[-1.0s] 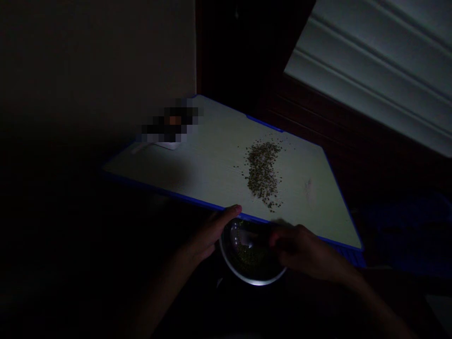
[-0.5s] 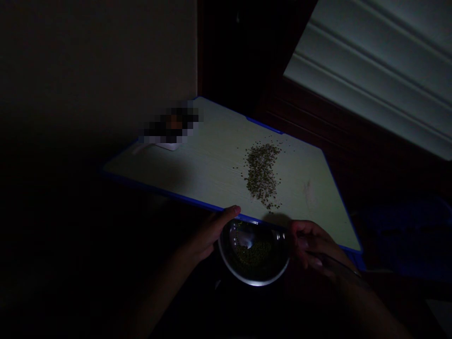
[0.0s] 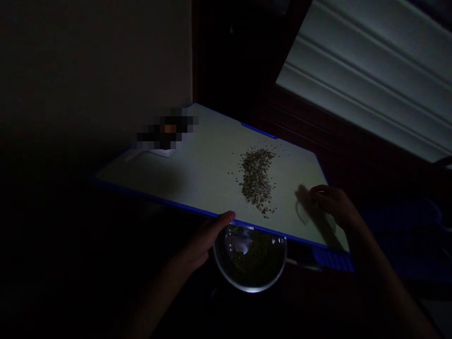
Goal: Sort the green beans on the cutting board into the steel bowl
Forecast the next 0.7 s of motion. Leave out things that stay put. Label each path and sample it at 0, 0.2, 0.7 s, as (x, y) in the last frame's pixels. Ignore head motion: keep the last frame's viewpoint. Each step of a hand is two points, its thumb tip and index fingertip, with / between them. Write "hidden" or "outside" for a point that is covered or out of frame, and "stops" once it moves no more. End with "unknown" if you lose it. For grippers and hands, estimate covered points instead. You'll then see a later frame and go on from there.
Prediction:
clear plastic scraper: (318, 209) (327, 206) (284, 190)
right hand: (313, 194)/(311, 196) (318, 189)/(314, 189) (300, 169)/(293, 187)

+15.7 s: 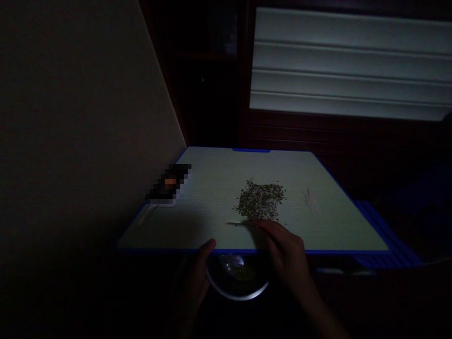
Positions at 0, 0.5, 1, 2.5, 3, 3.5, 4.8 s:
steel bowl: (238, 273) (238, 273) (238, 273) (245, 277) (275, 274) hidden (277, 261)
clear plastic scraper: (244, 222) (241, 231) (248, 227) (302, 218) (302, 214) (298, 216) (293, 234)
left hand: (214, 240)/(214, 237) (213, 240)/(212, 235) (213, 238)/(211, 231) (213, 249)/(207, 240) (244, 240)/(248, 237) unknown
right hand: (267, 235)/(253, 224) (266, 238)/(254, 233) (272, 234)/(261, 224) (323, 220)/(322, 218) (320, 214)/(317, 210) (315, 216)/(313, 213) (308, 234)/(306, 231)

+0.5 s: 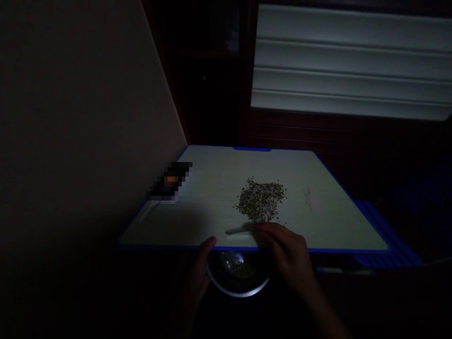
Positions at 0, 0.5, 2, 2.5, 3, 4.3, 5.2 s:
steel bowl: (238, 271) (238, 271) (245, 275) (274, 272) hidden (277, 260) (278, 271)
clear plastic scraper: (242, 229) (248, 225) (302, 217) (302, 213) (298, 215) (293, 232) (297, 221)
left hand: (214, 238)/(212, 233) (213, 236)/(211, 229) (213, 246)/(207, 238) (244, 238)/(248, 235) unknown
right hand: (266, 237)/(254, 231) (272, 233)/(261, 223) (323, 219)/(322, 217) (320, 213)/(317, 209) (315, 215)/(313, 212) (308, 233)/(306, 230) (313, 221)/(312, 222)

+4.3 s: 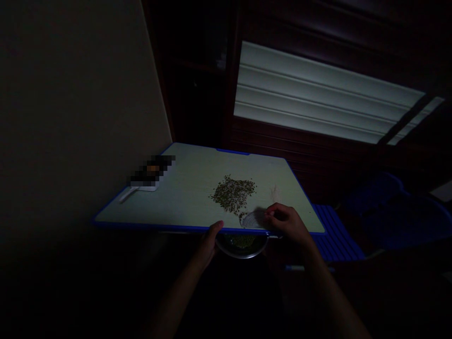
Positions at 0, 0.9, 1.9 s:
steel bowl: (242, 245) (241, 253) (242, 259)
clear plastic scraper: (255, 219) (260, 211) (259, 214)
left hand: (224, 223)/(225, 219) (219, 228)/(221, 233) (218, 234)/(222, 239)
right hand: (266, 219)/(266, 217) (272, 211)/(271, 212) (271, 214)/(271, 216)

